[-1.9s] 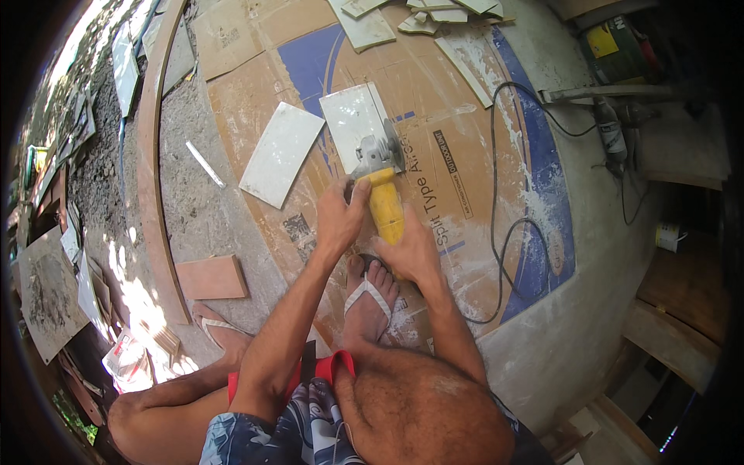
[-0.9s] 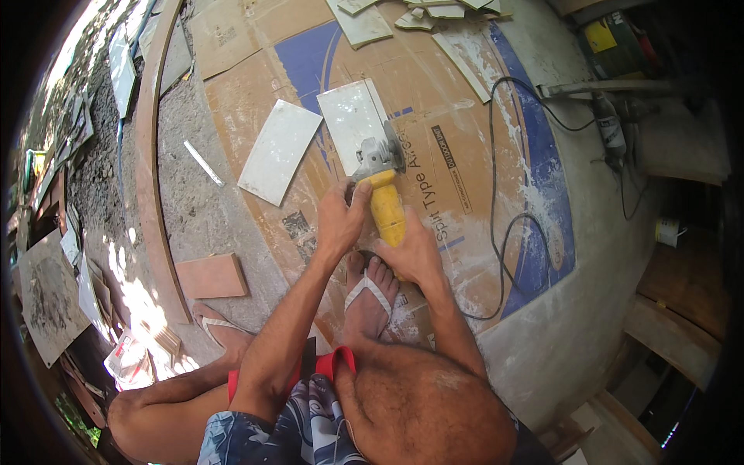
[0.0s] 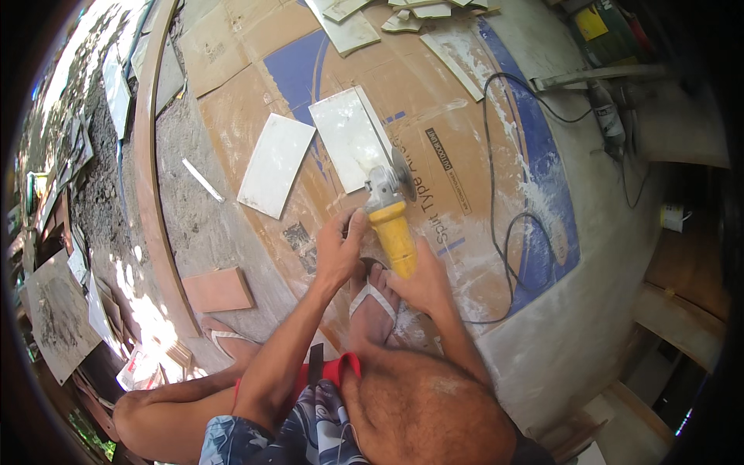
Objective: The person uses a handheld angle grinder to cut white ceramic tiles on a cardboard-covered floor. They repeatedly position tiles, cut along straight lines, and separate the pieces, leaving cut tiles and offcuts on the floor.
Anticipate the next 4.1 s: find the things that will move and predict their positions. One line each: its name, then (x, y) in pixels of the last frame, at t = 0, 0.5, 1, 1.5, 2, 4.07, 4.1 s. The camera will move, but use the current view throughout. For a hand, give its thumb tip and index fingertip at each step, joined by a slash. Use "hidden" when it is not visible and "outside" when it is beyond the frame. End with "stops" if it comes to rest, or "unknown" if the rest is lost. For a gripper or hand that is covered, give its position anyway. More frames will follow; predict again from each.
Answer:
yellow angle grinder: (391, 221) (471, 243) (477, 249) (478, 239) (479, 227) (479, 240) (479, 240)
white rectangular tile: (348, 138) (348, 138) (348, 138) (348, 138) (372, 129) hidden hidden
white rectangular tile: (276, 165) (276, 165) (276, 165) (276, 165) (276, 165) (353, 150) (352, 149)
thin white tile strip: (375, 128) (383, 129) (404, 79) (422, 6) stops
left hand: (362, 214)/(362, 213) (420, 173)/(386, 139) (415, 110)/(391, 100) (332, 117)/(329, 66) (373, 157)/(403, 114) (311, 189)/(362, 129) (311, 189)/(358, 115)
right hand: (389, 271)/(408, 244) (440, 281)/(464, 267) (444, 287)/(469, 272) (450, 278)/(473, 256) (454, 257)/(479, 230) (447, 279)/(469, 266) (448, 277)/(469, 264)

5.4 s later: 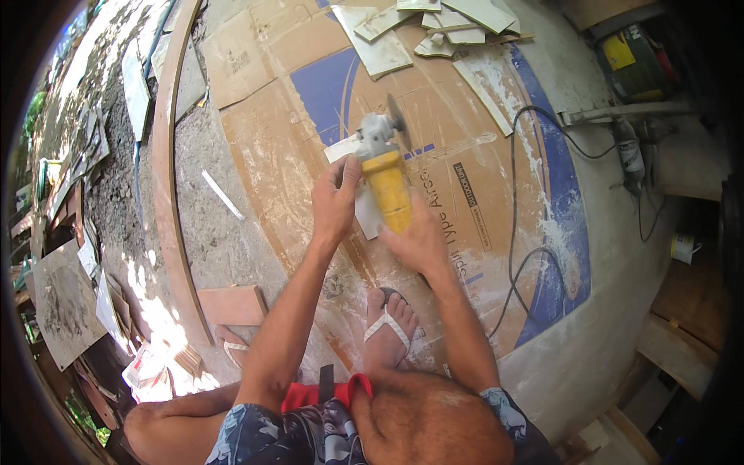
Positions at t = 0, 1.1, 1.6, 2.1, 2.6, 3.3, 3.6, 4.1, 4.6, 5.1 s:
yellow angle grinder: (385, 174) (357, 160) (358, 160) (358, 159) (358, 158) (358, 159) (360, 159) (360, 163) stops
left hand: (354, 160)/(354, 160) (334, 145)/(347, 155) (334, 144)/(347, 153) (332, 144)/(345, 153) (335, 144)/(343, 154) (335, 144)/(341, 149) (336, 145)/(340, 149) (337, 147)/(340, 151) (339, 150)/(343, 155) (340, 151)/(347, 163)
right hand: (384, 226)/(405, 196) (358, 209)/(379, 182) (358, 209)/(380, 184) (358, 209)/(380, 184) (359, 209)/(381, 184) (359, 209)/(382, 184) (359, 209)/(383, 184) (360, 212)/(383, 187) (362, 215)/(385, 190) (364, 218)/(386, 191)

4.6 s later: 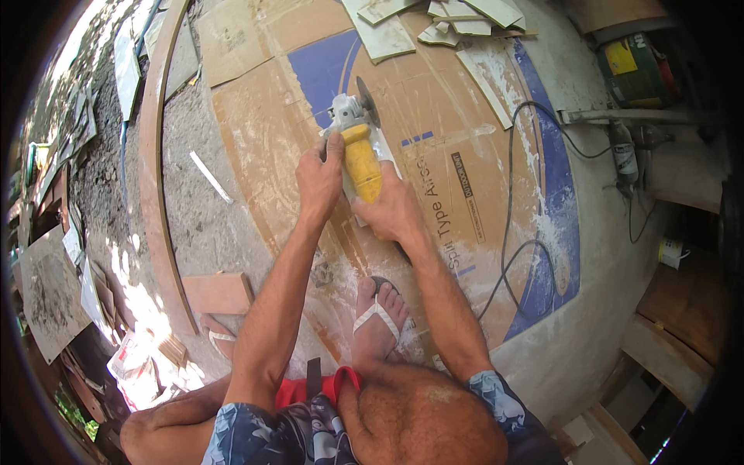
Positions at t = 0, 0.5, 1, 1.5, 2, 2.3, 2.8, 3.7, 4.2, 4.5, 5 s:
yellow angle grinder: (359, 151) (360, 153) (361, 152) (362, 157) (364, 161) (365, 163) (367, 166) (369, 173) (371, 176) (372, 178) (374, 182)
left hand: (337, 134)/(339, 139) (338, 134)/(343, 147) (337, 134)/(341, 144) (340, 139)/(343, 149) (342, 142)/(344, 149) (344, 145)/(343, 151) (345, 148)/(346, 157) (348, 155)/(349, 164) (350, 160)/(350, 168) stops
right hand: (357, 202)/(381, 178) (359, 205)/(382, 179) (357, 203)/(381, 177) (360, 208)/(382, 182) (362, 210)/(384, 185) (363, 212)/(385, 186) (365, 216)/(387, 190) (368, 222)/(389, 195) (369, 225)/(391, 200) (371, 227)/(391, 201) (372, 231)/(392, 206)

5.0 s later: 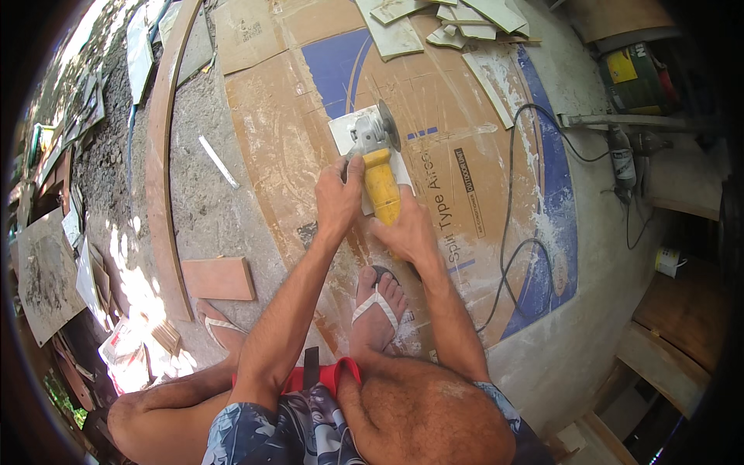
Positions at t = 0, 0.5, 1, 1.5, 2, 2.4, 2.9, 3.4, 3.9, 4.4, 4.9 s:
yellow angle grinder: (379, 173) (380, 178) (383, 182) (384, 186) (386, 190) (387, 194) (389, 198) (391, 202) (394, 207) (395, 211) (396, 214)
left hand: (358, 155)/(356, 163) (359, 158)/(358, 166) (362, 165)/(360, 169) (364, 168)/(361, 173) (363, 173)/(360, 177) (366, 175)/(362, 184) (367, 181)/(363, 189) (371, 187)/(364, 193) (374, 194)/(367, 197) (376, 198)/(369, 201) (377, 201)/(369, 202)
right hand: (375, 220)/(395, 197) (375, 225)/(397, 201) (378, 227)/(398, 206) (379, 232)/(399, 206) (381, 236)/(400, 212) (383, 239)/(402, 217) (385, 244)/(403, 223) (385, 248)/(404, 225) (387, 254)/(406, 232) (388, 258)/(408, 233) (391, 262)/(410, 238)

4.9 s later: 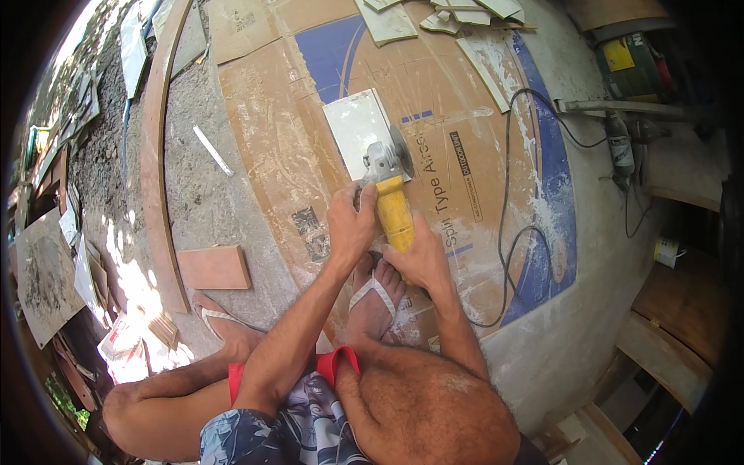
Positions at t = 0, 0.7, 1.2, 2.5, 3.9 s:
yellow angle grinder: (392, 199) (394, 206) (397, 212) (456, 240) hidden
white rectangular tile: (362, 137) (362, 137) (362, 137) (362, 137) (345, 139)
thin white tile strip: hidden (385, 117) (385, 117) (467, 9) hidden
left hand: (372, 185)/(364, 188) (373, 193)/(367, 194) (376, 199)/(369, 201) (442, 66)/(463, 38) (398, 149)/(342, 121)
right hand: (387, 247)/(406, 223) (389, 255)/(408, 231) (389, 261)/(411, 235) (428, 269)/(458, 252) unknown

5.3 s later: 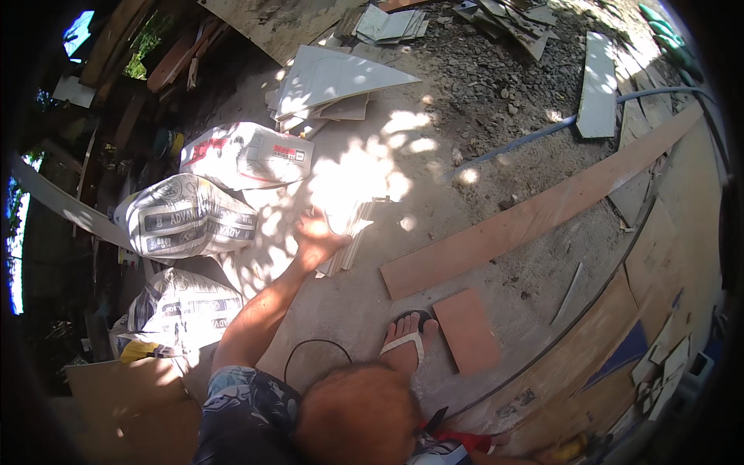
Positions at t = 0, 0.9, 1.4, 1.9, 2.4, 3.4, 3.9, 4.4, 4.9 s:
large triangular white tile: (335, 79) (335, 79) (329, 78) (273, 56) (299, 36) (622, 427) (568, 378) (574, 382) (582, 388)
left hand: (349, 240)/(319, 211) (382, 162)/(344, 132) (356, 81)/(356, 85) (235, 37)/(244, 31) (257, 28)/(268, 24) (640, 385)/(616, 354) (501, 388)/(503, 369) (504, 396)/(497, 389) (529, 385)/(524, 374)
right hand: (517, 371)/(550, 372) (520, 360)/(554, 363) (516, 355)/(552, 358) (513, 373)/(549, 379) (513, 389)/(546, 400) (550, 446)/(552, 451) (544, 451)/(546, 456) (547, 448)/(550, 454) (547, 447)/(551, 452)

